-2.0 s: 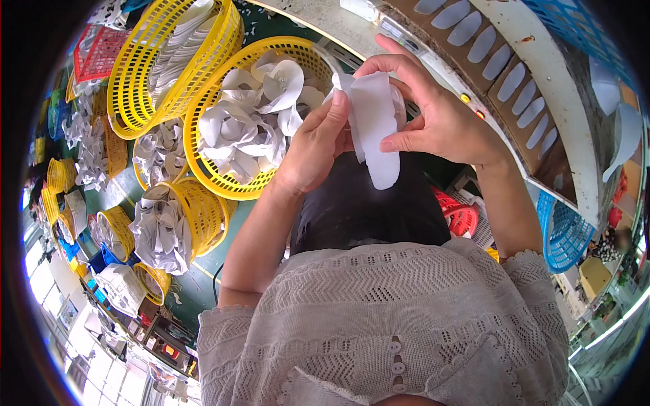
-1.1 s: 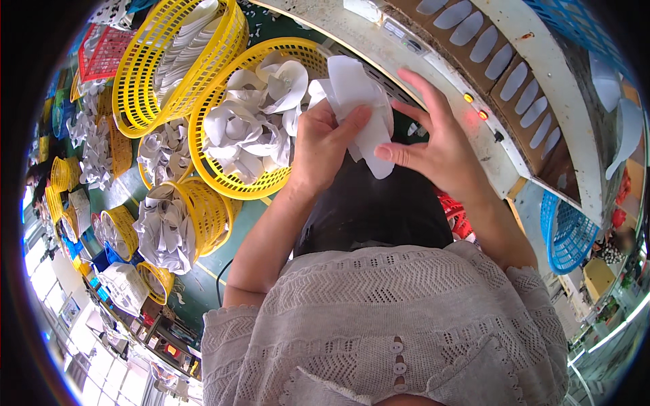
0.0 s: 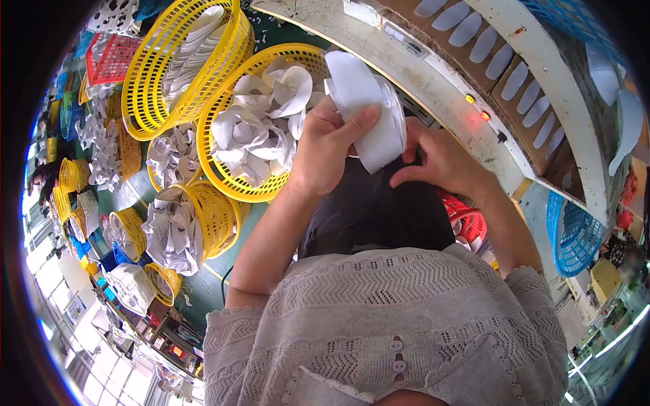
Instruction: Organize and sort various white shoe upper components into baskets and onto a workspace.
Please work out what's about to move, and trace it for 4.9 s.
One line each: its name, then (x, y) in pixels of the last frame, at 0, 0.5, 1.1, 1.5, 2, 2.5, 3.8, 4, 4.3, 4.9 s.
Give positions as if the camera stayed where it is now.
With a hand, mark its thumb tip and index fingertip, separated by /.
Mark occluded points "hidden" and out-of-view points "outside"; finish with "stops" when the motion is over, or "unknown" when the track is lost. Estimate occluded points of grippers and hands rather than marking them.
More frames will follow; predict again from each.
white fabric shoe upper: (384, 114) (388, 125) (387, 116) (374, 103) (372, 93) (355, 89) (366, 93) (389, 98) (411, 101) (382, 92)
white oval heel stiffener: (366, 112) (393, 123) (394, 122) (374, 101) (370, 91) (354, 89) hidden hidden hidden hidden
left hand: (373, 109)/(378, 102) (394, 143)/(398, 129) (388, 150)/(393, 143) (384, 109)/(388, 97) (371, 84)/(376, 76) (346, 72)/(349, 61) (326, 74)/(323, 52) (345, 76)/(344, 75) (360, 72)/(385, 88) (299, 35)/(338, 35)
right hand: (395, 166)/(402, 139) (387, 86)/(389, 85) (384, 75)/(372, 71) (392, 72)/(391, 86) (397, 80)/(384, 79) (390, 124)/(395, 119) (385, 124)/(393, 88) (423, 86)/(420, 83) (454, 73)/(432, 75) (432, 99)/(406, 101)

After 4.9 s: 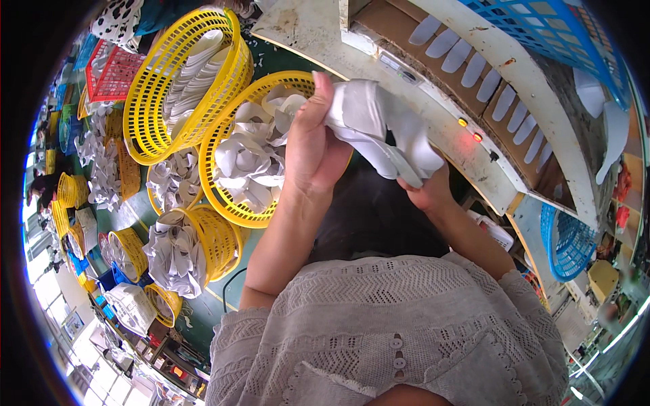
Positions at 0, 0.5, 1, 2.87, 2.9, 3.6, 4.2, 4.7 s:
white fabric shoe upper: (382, 130) (406, 120) (345, 118) (357, 118) (360, 125) (353, 121) (353, 123) (359, 132)
left hand: (306, 79)/(342, 78) (339, 102)/(378, 100) (313, 104)/(339, 96) (336, 115)/(352, 108) (336, 115)/(355, 109) (326, 111)/(343, 102) (332, 125)/(347, 115) (330, 119)/(351, 114)
right hand: (427, 131)/(403, 135) (422, 109)/(415, 107) (376, 138)/(383, 130) (384, 110)/(369, 114) (389, 108)/(372, 111) (385, 118)/(368, 119) (375, 129)/(363, 129) (384, 91)/(370, 129)

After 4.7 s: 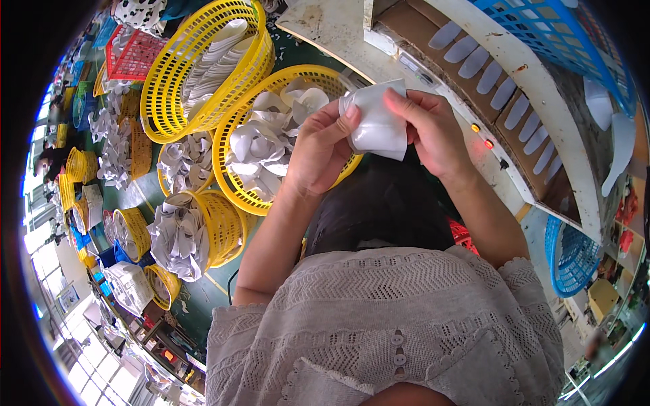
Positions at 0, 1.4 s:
white fabric shoe upper: (376, 120) (309, 178)
left hand: (350, 105)/(369, 103) (245, 113)/(288, 92)
right hand: (402, 84)/(387, 119) (355, 145)/(350, 137)

